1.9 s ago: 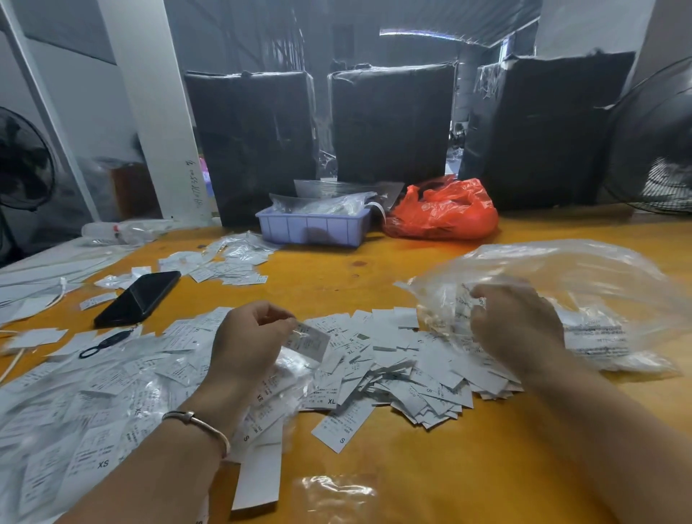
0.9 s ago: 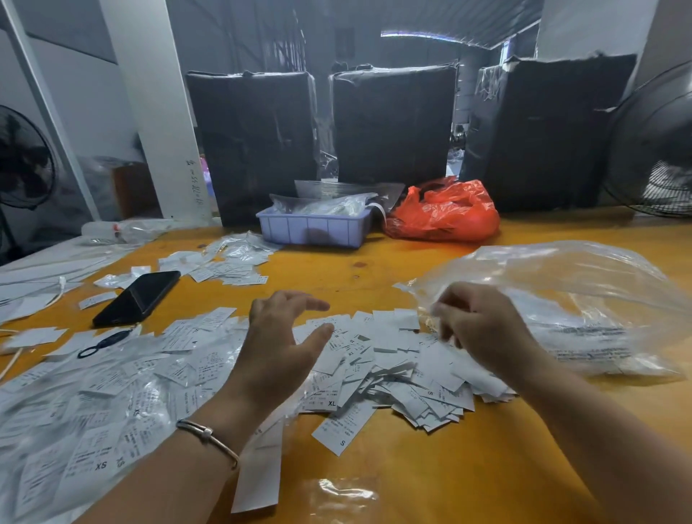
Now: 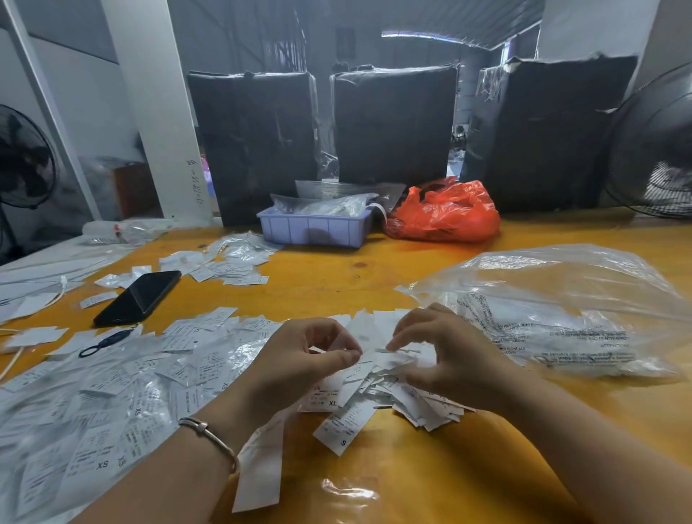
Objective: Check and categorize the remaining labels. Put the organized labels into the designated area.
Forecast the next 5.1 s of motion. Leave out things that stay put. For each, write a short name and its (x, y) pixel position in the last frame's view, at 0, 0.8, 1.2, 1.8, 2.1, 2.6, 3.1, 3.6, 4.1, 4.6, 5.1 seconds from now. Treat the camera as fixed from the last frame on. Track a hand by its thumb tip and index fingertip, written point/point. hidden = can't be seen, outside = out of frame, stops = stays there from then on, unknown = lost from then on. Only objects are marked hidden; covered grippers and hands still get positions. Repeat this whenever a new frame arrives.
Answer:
small clear plastic pouch: (358, 363) (358, 356) (355, 356) (351, 351) (338, 345) (348, 333) (373, 349) (371, 344) (381, 363) (379, 368) (382, 371)
white XL size label: hidden (399, 357) (407, 333) (406, 333) (409, 333) (399, 333) (397, 346) (393, 336) (392, 336) (412, 314) (385, 316)
left hand: (358, 354)/(361, 357) (354, 344)/(358, 348) (350, 347)/(352, 347) (351, 345)/(342, 354) (340, 330)/(333, 337) (355, 327)/(355, 341) (383, 376)/(368, 370) (358, 329)/(358, 335) (374, 343)/(378, 349) (381, 368)/(372, 370) (385, 370)/(379, 372)
right hand: (391, 370)/(385, 351) (393, 350)/(396, 352) (414, 313)/(413, 319) (413, 322)/(415, 301) (418, 333)/(410, 298) (413, 326)/(391, 325) (384, 331)/(385, 341) (394, 316)/(387, 326) (388, 323)/(386, 323) (406, 306)/(404, 302) (394, 315)/(406, 309)

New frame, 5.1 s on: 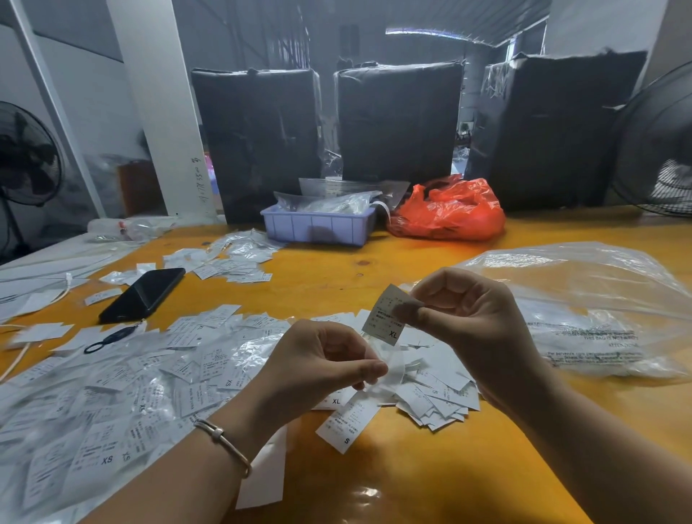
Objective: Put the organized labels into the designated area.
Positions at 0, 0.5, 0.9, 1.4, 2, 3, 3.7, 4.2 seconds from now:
small clear plastic pouch: (386, 370) (386, 370) (383, 366) (381, 365) (380, 369) (362, 362) (361, 358) (363, 373)
white XL size label: (389, 314) (386, 316) (398, 316) (402, 317) (400, 340) (366, 354) (361, 356) (363, 377)
left hand: (389, 369)/(383, 370) (387, 369)/(381, 371) (384, 363)/(379, 367) (374, 348)/(377, 362) (381, 354)/(376, 364) (374, 346)/(372, 350) (375, 355)/(377, 328) (362, 350)/(367, 349)
right hand: (399, 313)/(411, 308) (399, 319)/(408, 311) (397, 323)/(413, 310) (408, 322)/(422, 307) (412, 346)/(418, 332) (386, 337)/(377, 331) (387, 342)/(380, 318) (396, 338)/(386, 325)

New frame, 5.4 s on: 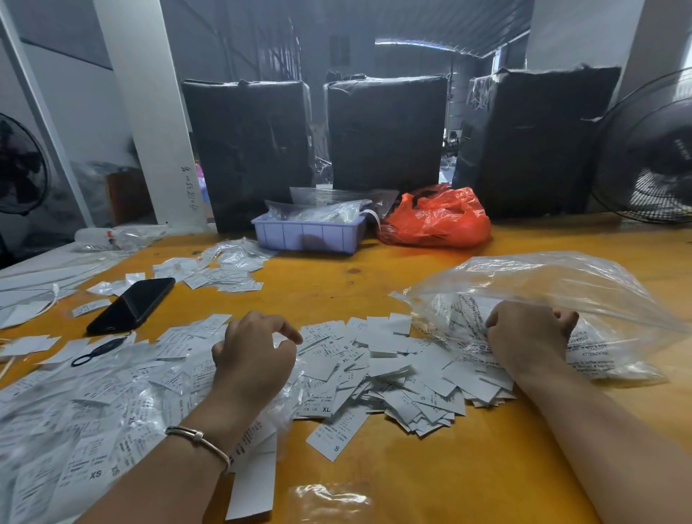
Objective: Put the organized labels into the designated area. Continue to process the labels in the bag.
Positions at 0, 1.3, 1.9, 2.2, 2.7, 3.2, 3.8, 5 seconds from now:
small clear plastic pouch: hidden (347, 356) (348, 359) (327, 347) (333, 344) (355, 353) (360, 364) (356, 369)
white XS size label: hidden hidden (393, 352) (392, 343) (401, 333) (394, 305) (391, 316) (387, 341)
left hand: (282, 341)/(303, 338) (358, 360)/(348, 365) (352, 357)/(350, 354) (345, 351)/(336, 348) (353, 345)/(348, 347) (351, 350)/(361, 348) (363, 366)/(360, 364) (363, 361)/(362, 359)
right hand: (503, 328)/(492, 333) (378, 374)/(378, 365) (397, 352)/(394, 347) (395, 338)/(392, 320) (401, 330)/(403, 331) (390, 308)/(391, 320) (400, 317)/(395, 327) (392, 338)/(403, 350)

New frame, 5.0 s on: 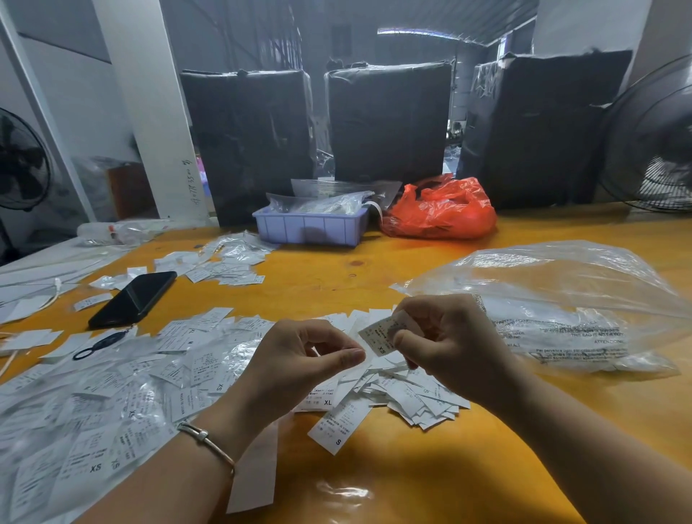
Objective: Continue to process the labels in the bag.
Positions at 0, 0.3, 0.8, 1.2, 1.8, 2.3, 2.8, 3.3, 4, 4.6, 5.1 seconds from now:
white XS size label: (389, 333) (399, 306) (393, 320) (403, 303) (384, 303) (388, 304) (390, 329) (377, 337) (353, 342) (345, 367) (348, 367)
left hand: (365, 353)/(364, 351) (364, 353)/(364, 351) (362, 345)/(367, 348) (356, 349)/(361, 346) (361, 353)/(357, 342) (361, 351)/(359, 342) (359, 350)/(359, 342) (361, 351)/(359, 345) (353, 338)/(355, 337) (360, 348)/(361, 335) (352, 336)/(356, 339)
right hand: (394, 330)/(406, 342) (410, 307)/(413, 323) (366, 337)/(376, 345) (389, 312)/(381, 322) (386, 308)/(389, 317) (389, 305)/(389, 312) (391, 330)/(400, 337) (383, 330)/(383, 324) (380, 329)/(373, 313) (381, 346)/(372, 340) (395, 336)/(382, 323)

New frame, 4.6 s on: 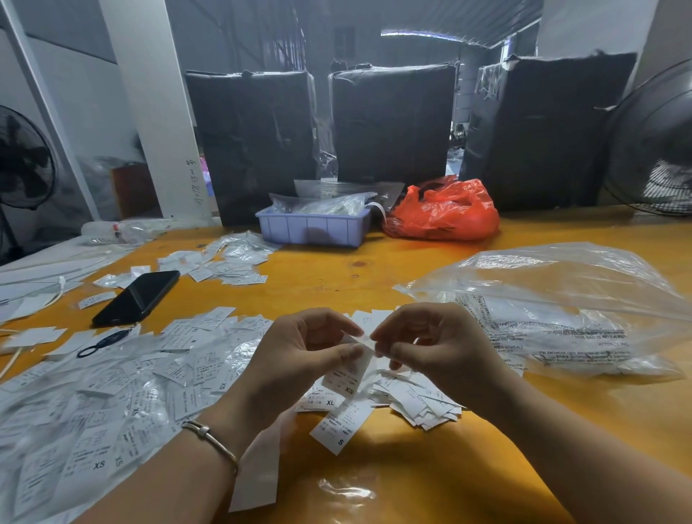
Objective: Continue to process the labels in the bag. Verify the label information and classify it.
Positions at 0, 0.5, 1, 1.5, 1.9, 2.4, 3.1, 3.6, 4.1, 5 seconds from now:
small clear plastic pouch: (348, 365) (351, 366) (276, 353) (287, 361) hidden hidden hidden hidden hidden hidden
white XS size label: (348, 367) (351, 368) (276, 355) (287, 364) hidden hidden hidden hidden hidden hidden
small clear plastic pouch: hidden hidden hidden hidden (426, 318) (375, 350) (345, 346) (348, 357) stops
white XS size label: hidden hidden hidden hidden hidden hidden hidden (396, 338) (398, 317) (374, 356)
left hand: (364, 348)/(364, 336) (355, 336)/(359, 339) (245, 327)/(265, 330) (263, 318)/(267, 301) (329, 321)/(328, 296) (359, 361)/(362, 358) (342, 357)/(348, 330) (358, 352)/(350, 351) (347, 357)/(347, 351) (362, 343)/(350, 341)
right hand: (384, 347)/(375, 341) (398, 337)/(385, 324) (504, 313)/(491, 304) (510, 317)/(507, 314) (424, 309)/(424, 308) (391, 336)/(380, 328) (402, 342)/(402, 346) (405, 334)/(404, 336) (409, 323)/(408, 296) (355, 369)/(359, 369)

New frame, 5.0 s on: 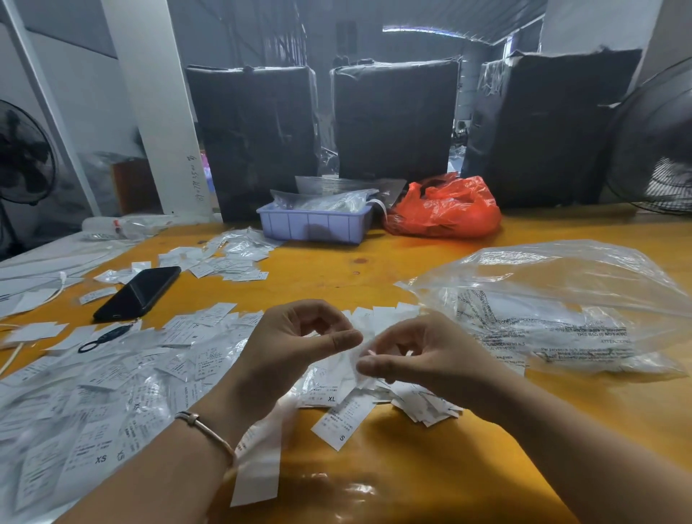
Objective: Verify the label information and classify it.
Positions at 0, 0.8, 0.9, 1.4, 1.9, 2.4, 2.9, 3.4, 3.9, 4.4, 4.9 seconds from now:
small clear plastic pouch: (355, 354) (378, 355) (377, 352) (376, 349) (371, 353) (373, 361) (374, 360) (372, 365) (372, 375) (374, 370) (371, 367)
white XS size label: (376, 352) (400, 296) (423, 279) (414, 293) (417, 318) (400, 342) (416, 276) (387, 322) (397, 345) (398, 312) (401, 309)
left hand: (364, 339)/(352, 337) (367, 361)/(371, 361) (366, 355)/(366, 354) (371, 356)/(363, 351) (365, 345)/(366, 342) (373, 353)/(371, 345) (370, 353)/(364, 350) (372, 354)/(366, 352) (374, 361)/(370, 358) stops
right hand: (358, 365)/(361, 365) (396, 307)/(390, 300) (418, 286)/(414, 257) (413, 297)/(415, 280) (382, 323)/(386, 307) (375, 342)/(376, 345) (413, 282)/(418, 235) (394, 314)/(393, 318) (406, 322)/(399, 338) (410, 303)/(402, 310) (413, 300)/(403, 304)

